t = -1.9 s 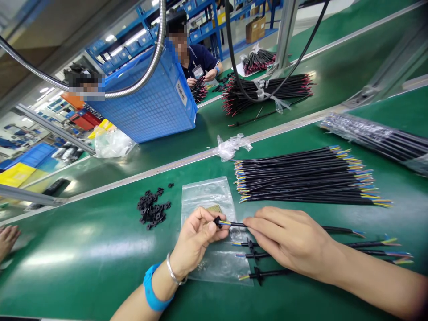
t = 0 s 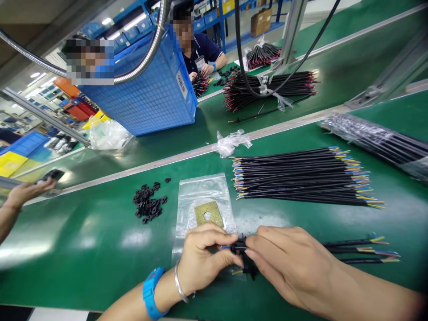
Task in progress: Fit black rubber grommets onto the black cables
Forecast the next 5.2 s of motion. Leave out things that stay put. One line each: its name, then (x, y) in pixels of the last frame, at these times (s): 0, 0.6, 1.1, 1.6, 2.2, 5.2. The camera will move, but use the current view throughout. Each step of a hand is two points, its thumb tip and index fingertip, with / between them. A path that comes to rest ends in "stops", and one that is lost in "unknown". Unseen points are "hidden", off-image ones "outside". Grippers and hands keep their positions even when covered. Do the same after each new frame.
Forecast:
black cable with colored wire ends: (325, 245) (312, 244) (329, 239) (316, 235) (282, 243) (282, 243)
black rubber grommet: (239, 245) (243, 252) (248, 237) stops
left hand: (246, 261)/(241, 241) (255, 268)/(248, 245) (229, 243)/(222, 211) (168, 194)/(167, 190) (180, 194)/(183, 192) (255, 257)/(250, 237)
right hand: (255, 251)/(248, 254) (258, 253)/(256, 269) (259, 240)/(258, 246) (255, 233)/(254, 236) (263, 204)/(259, 199) unknown

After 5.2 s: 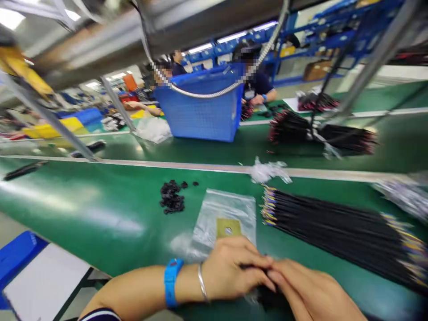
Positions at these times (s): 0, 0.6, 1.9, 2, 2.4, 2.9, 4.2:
black cable with colored wire ends: hidden (371, 304) (329, 283) (311, 276) stops
black cable with colored wire ends: hidden hidden hidden hidden hidden (341, 256) (358, 294)
left hand: (282, 288)/(277, 267) (274, 275)/(272, 249) (186, 193)/(187, 190) (185, 193)/(187, 192) (187, 193)/(190, 189) (195, 187)/(197, 178) (242, 232)/(239, 236)

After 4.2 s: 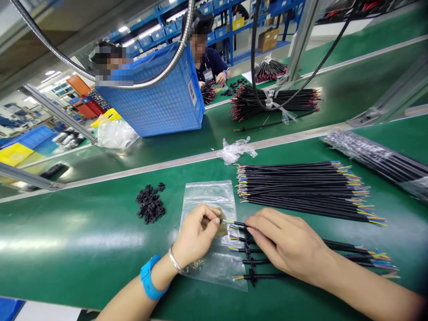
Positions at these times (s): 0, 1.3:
black rubber grommet: (219, 220) (226, 230)
left hand: (218, 219)/(217, 224) (231, 241)/(218, 236)

